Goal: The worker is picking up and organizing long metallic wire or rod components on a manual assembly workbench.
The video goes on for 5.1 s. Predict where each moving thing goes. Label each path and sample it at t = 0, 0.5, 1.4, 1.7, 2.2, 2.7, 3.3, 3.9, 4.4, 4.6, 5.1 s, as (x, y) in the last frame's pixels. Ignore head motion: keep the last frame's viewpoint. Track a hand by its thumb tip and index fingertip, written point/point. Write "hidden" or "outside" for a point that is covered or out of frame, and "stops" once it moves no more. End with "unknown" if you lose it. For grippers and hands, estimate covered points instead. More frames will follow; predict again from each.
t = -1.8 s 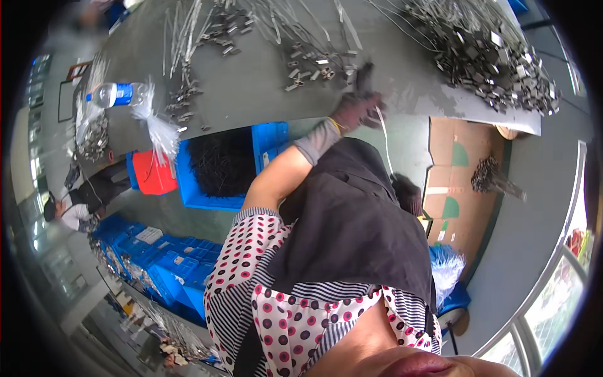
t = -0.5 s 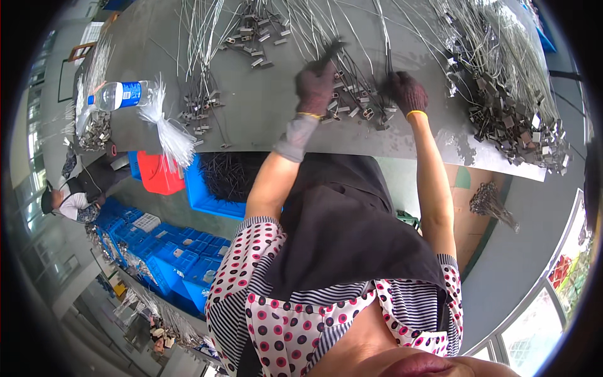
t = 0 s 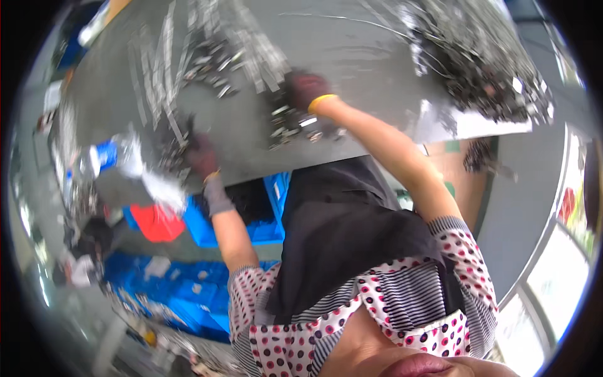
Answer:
bundle of short black sleeves: (191, 130) (268, 52) (423, 8) (351, 31) (368, 95) (362, 103) (386, 105) (432, 108) (424, 115) (409, 106) (411, 142)
bunch of sleeved wires with metal ends: (278, 85) (243, 74) (229, 85) stops
long wire with metal end: hidden hidden hidden hidden hidden (450, 78) (453, 90) (422, 170) (413, 178) (409, 168) (407, 145)
left hand: (202, 136)/(200, 135) (281, 66)/(280, 70) (424, 19)/(411, 17) (360, 47)/(354, 53) (381, 112)/(383, 110) (375, 124)/(372, 125) (397, 121)/(396, 121) (440, 127)/(441, 127) (434, 133)/(432, 132) (424, 123)/(423, 120) (420, 158)/(420, 158)
right hand: (290, 95)/(292, 87) (356, 78)/(362, 68) (458, 80)/(461, 75) (455, 68)/(462, 65) (451, 96)/(453, 91) (454, 96)/(453, 89) (450, 103)/(444, 99) (383, 247)/(382, 243) (398, 240)/(397, 235) (400, 241)/(397, 237) (413, 205)/(412, 200)

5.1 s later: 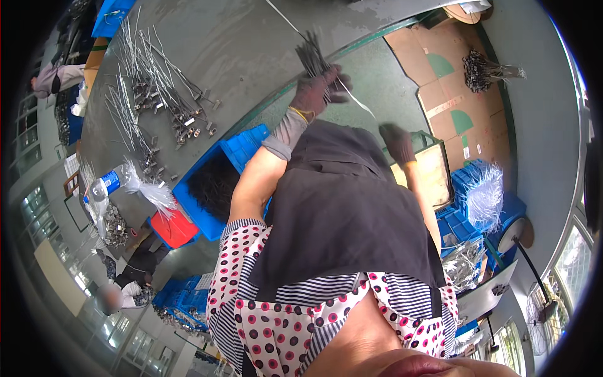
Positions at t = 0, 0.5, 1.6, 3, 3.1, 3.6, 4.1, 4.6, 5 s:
bundle of short black sleeves: (312, 58) (252, 23) (236, 24) (263, 12) (262, 16) (236, 19) (215, 29) (255, 22) (236, 25)
long wire with metal end: (325, 66) (281, 40) outside stops
long wire with metal end: hidden hidden hidden (340, 69) (339, 70) (325, 60) (319, 57) (314, 63) (312, 68)
left hand: (333, 68)/(341, 70) (275, 22)/(280, 25) (253, 28)/(259, 34) (286, 12)/(292, 16) (287, 17)/(293, 19) (256, 15)/(265, 16) (237, 19)/(242, 22) (277, 23)/(283, 26) (263, 20)/(269, 21)
right hand: (382, 130)/(383, 127) (335, 123)/(330, 129) outside (384, 158)/(385, 158) (380, 147)/(381, 146) (380, 149)/(381, 148) (382, 139)/(384, 137) (358, 116)/(356, 113) (362, 124)/(360, 120)

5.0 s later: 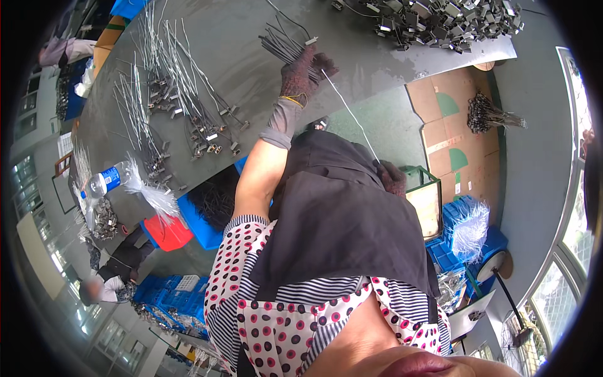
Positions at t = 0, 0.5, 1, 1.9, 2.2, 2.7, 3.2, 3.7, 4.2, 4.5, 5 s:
bundle of short black sleeves: (284, 46) (321, 68) (286, 42) (250, 43) (289, 51) (342, 55) (361, 58) (367, 63) (291, 46) (325, 73) (264, 38)
long wire with metal end: (349, 109) (354, 107) (318, 65) (275, 19) stops
long wire with metal end: hidden hidden hidden hidden outside (416, 42) (406, 40) (388, 120) (367, 115) (359, 107) (299, 51)
left hand: (312, 49)/(317, 51) (344, 81)/(349, 82) (314, 53)/(318, 57) (277, 66)/(275, 49) (307, 66)/(312, 64) (360, 73)/(366, 72) (379, 78)/(385, 77) (386, 80)/(391, 81) (320, 47)/(325, 47) (346, 84)/(352, 85) (295, 41)/(304, 47)
right hand: (379, 167)/(377, 162) (374, 153)/(371, 151) (362, 138)/(359, 138) (376, 32)/(380, 13) (397, 7)/outside (430, 80)/(433, 77) (427, 73)/(425, 70) (392, 218)/(389, 221) (398, 206)/(397, 209) (385, 159)/(386, 163) (346, 104)/(341, 115)

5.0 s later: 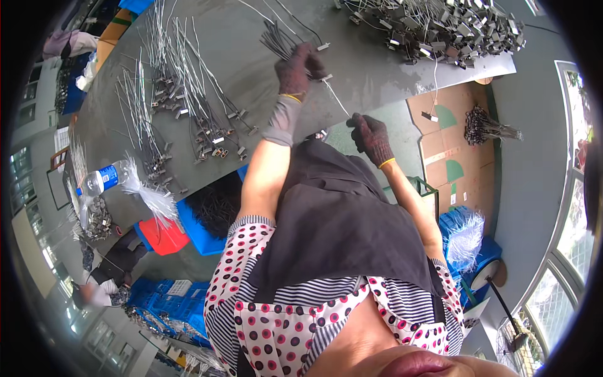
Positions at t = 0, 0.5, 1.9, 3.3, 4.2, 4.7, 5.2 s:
bundle of short black sleeves: (280, 42) (321, 51) (321, 54) (258, 41) (290, 49) (326, 124) (260, 63)
long wire with metal end: (309, 58) hidden (262, 24) stops
long wire with metal end: (435, 71) (435, 71) (385, 144) (331, 82) (303, 46) (287, 27) (287, 27)
left hand: (311, 48)/(318, 55) (323, 58)/(319, 66) (352, 63)/(362, 62) (285, 37)/(291, 37) (301, 59)/(292, 62) (342, 138)/(346, 136) (287, 66)/(289, 70)
right hand: (357, 114)/(350, 124) (353, 51)/(366, 42) (395, 220)/(393, 219) (374, 134)/(372, 134) (413, 54)/(415, 44) (430, 59)/(418, 54) (424, 65)/(411, 68)

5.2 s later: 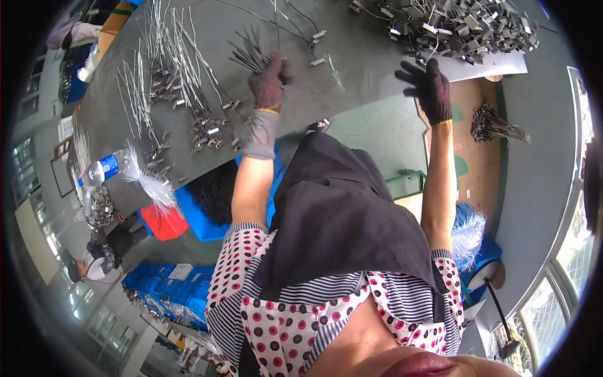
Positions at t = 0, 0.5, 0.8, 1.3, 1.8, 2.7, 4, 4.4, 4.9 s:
bundle of short black sleeves: (253, 55) (279, 27) (276, 32) (306, 42) (407, 72) (309, 47) (339, 42) (341, 43) (404, 62)
long wire with metal end: hidden hidden hidden (425, 22) (423, 116) (382, 137) (320, 7) (299, 12) (299, 12)
long wire with metal end: hidden hidden hidden hidden hidden hidden hidden (421, 32) (410, 105)
left hand: (280, 57)/(282, 61) (286, 42)/(282, 50) (281, 46)/(276, 53) (325, 51)/(329, 53) (420, 94)/(422, 96) (335, 50)/(341, 49) (355, 58)/(354, 59) (360, 55)/(355, 63) (418, 84)/(423, 88)
right hand: (425, 57)/(412, 59) (291, 86)/(287, 82) (286, 72)/(282, 68) (432, 51)/(437, 48) (406, 185)/(402, 183) (395, 208)/(392, 211) (414, 39)/(391, 41) (425, 67)/(420, 61) (393, 207)/(389, 202)

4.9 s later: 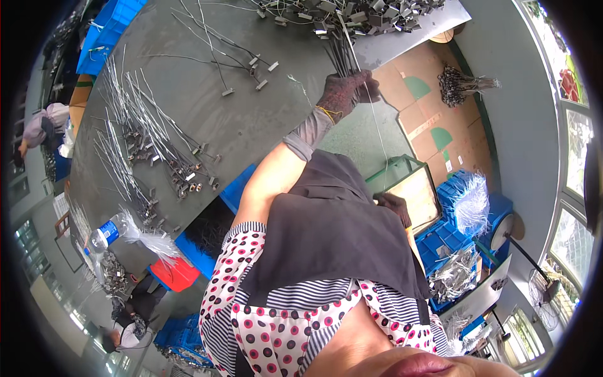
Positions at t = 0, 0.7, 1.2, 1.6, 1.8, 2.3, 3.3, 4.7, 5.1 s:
bundle of short black sleeves: (343, 57) (309, 74) (277, 65) (277, 62) (268, 56) (272, 148) (304, 61) (290, 50) (285, 64)
long wire with metal end: (368, 96) (328, 79) (291, 63) (255, 50) (255, 44) (254, 31) (254, 31) hidden hidden
long wire with metal end: hidden hidden hidden hidden hidden (303, 10) (353, 126) (237, 24) (237, 24)
left hand: (363, 73)/(369, 74) (330, 82)/(339, 82) (293, 75)/(301, 73) (300, 63)/(307, 66) (271, 61)/(275, 66) (290, 169)/(299, 167) (330, 68)/(335, 69) (286, 63)/(284, 63) (301, 75)/(303, 74)
right hand: (381, 199)/(376, 196) (372, 176)/(369, 174) (351, 107)/(343, 112) (309, 40)/(298, 57) (318, 29)/(321, 33) (329, 51)/(330, 45) (385, 209)/(383, 212) (325, 28)/(324, 18) (337, 66)/(334, 60)

